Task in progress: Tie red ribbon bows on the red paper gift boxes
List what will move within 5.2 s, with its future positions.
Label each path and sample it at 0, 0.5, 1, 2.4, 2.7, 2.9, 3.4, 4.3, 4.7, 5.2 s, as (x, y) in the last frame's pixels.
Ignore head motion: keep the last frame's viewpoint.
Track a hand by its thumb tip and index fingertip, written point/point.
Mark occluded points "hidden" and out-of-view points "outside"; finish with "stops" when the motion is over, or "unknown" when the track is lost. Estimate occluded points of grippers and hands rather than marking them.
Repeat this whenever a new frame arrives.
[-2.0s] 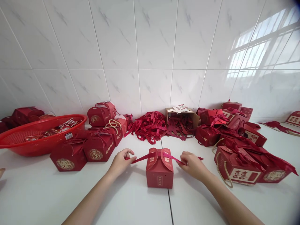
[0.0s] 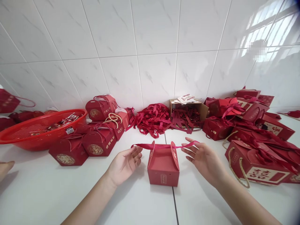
red paper gift box: (163, 166) (163, 166) (163, 166) (159, 199) (162, 207) outside outside (156, 177) (156, 189) (161, 192)
red ribbon: (162, 146) (161, 146) (161, 145) (177, 118) (184, 117) (165, 102) (160, 124) (152, 154) (155, 160) (159, 168)
left hand: (136, 149)/(136, 148) (131, 151)/(128, 151) unknown
right hand: (194, 144)/(185, 139) (190, 147)/(187, 145) (194, 144)/(191, 142) (179, 93)/(177, 100) (193, 87)/(187, 94) (174, 103)/(171, 106) (171, 121)/(156, 127) (199, 153)/(199, 158) (177, 152)/(170, 148) (171, 170)/(168, 157)

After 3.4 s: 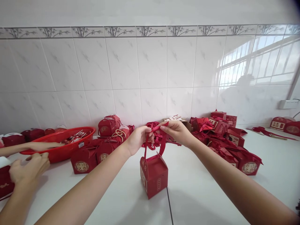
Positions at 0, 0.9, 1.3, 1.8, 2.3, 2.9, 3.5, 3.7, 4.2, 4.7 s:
red paper gift box: (154, 176) (155, 174) (155, 176) (158, 178) (159, 177) (167, 183) (166, 181) (167, 187) stops
red ribbon: (157, 130) (152, 159) (154, 162) (157, 166) (158, 166) (164, 164) stops
right hand: (161, 127)/(155, 130) (184, 155)/(184, 158) (169, 153)/(165, 153) (165, 163)/(163, 158) (176, 167)/(180, 176) (168, 163)/(171, 171) (166, 164)/(170, 172) (166, 166)/(169, 173) (160, 167)/(164, 173) (167, 173)/(169, 171)

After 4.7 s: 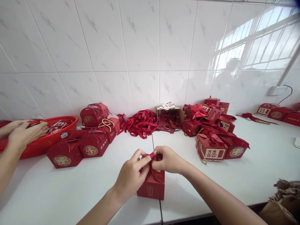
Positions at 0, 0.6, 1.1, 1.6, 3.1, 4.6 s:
red paper gift box: (152, 181) (152, 181) (151, 177) (153, 178) (210, 141) (210, 141)
red ribbon: (152, 156) (151, 160) (149, 163) (153, 167) (216, 135) (216, 135)
red gift box with red cord handle: (94, 144) (94, 144) (94, 144) (94, 144) (95, 141) (136, 164)
left hand: (147, 162)/(152, 166) (147, 162)/(148, 166) (142, 163)/(138, 171) (139, 169)/(136, 177) (106, 142)/(87, 137) (124, 184)/(129, 146)
right hand: (155, 166)/(157, 163) (158, 167)/(160, 164) (165, 160)/(167, 162) (170, 164)/(170, 151) (172, 142)/(179, 129) (143, 139)/(141, 140)

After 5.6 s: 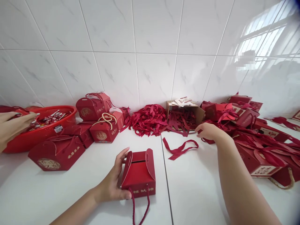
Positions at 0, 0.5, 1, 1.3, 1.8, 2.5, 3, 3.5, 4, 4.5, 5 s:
red gift box with red cord handle: (139, 174) (141, 173) (135, 169) (136, 171) (136, 172) (138, 173) (137, 175) (137, 176) (139, 177) (142, 177) (143, 178)
red ribbon: (180, 149) (179, 149) (161, 152) (163, 156) (162, 153) (164, 155) (163, 156) (163, 157) (163, 156) (168, 162) (167, 161)
left hand: (128, 197)/(128, 149) (129, 195)/(129, 149) (127, 171)/(126, 142) (126, 172)/(125, 142) (126, 174)/(126, 142) (126, 174)/(126, 142) (126, 175)/(127, 142) (127, 174)/(128, 142) (127, 180)/(129, 144) (129, 180)/(127, 143) (129, 183)/(128, 145)
right hand: (199, 134)/(193, 131) (162, 139)/(162, 141) (164, 151)/(158, 156) (168, 154)/(163, 159) (168, 153)/(161, 158) (166, 156)/(157, 160) (167, 158)/(158, 161) (168, 157)/(160, 161) (165, 159)/(158, 161) (159, 165)/(151, 146) (157, 166)/(149, 157)

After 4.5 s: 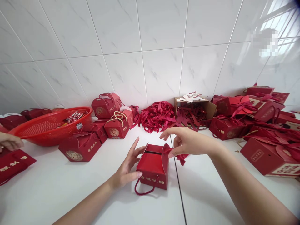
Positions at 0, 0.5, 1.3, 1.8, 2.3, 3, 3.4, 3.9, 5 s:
red gift box with red cord handle: (154, 166) (154, 167) (155, 168) (154, 169) (153, 174) (159, 179) (163, 180) (165, 183) (166, 182)
red ribbon: (177, 155) (176, 154) (189, 169) (202, 186) (167, 169) (170, 172) (173, 171) (178, 173) (172, 171)
left hand: (141, 171)/(138, 138) (142, 173)/(139, 139) (142, 175)/(141, 141) (139, 171)/(142, 146) (139, 168)/(140, 166) (141, 172)/(142, 179) (145, 156)/(148, 168) (150, 151)/(146, 162) (145, 153)/(144, 164)
right hand: (169, 158)/(161, 141) (167, 158)/(159, 150) unknown

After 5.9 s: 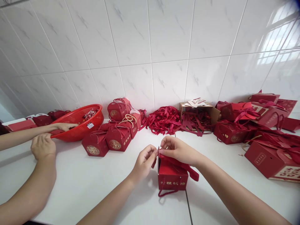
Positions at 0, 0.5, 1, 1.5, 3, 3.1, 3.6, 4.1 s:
red ribbon: (178, 164) (166, 152) (170, 154) (171, 153) (171, 159) stops
left hand: (158, 148)/(156, 156) (145, 141)/(145, 145) (160, 154)/(153, 163) (152, 148)/(142, 154) (156, 163)/(145, 162) (158, 164)/(147, 164) (157, 162)/(145, 162) (155, 159)/(151, 158)
right hand: (159, 151)/(162, 148) (180, 144)/(183, 150) (180, 155)/(188, 165) (197, 152)/(211, 157) (192, 158)/(205, 164) (189, 160)/(202, 166) (190, 159)/(205, 162) (191, 158)/(203, 162)

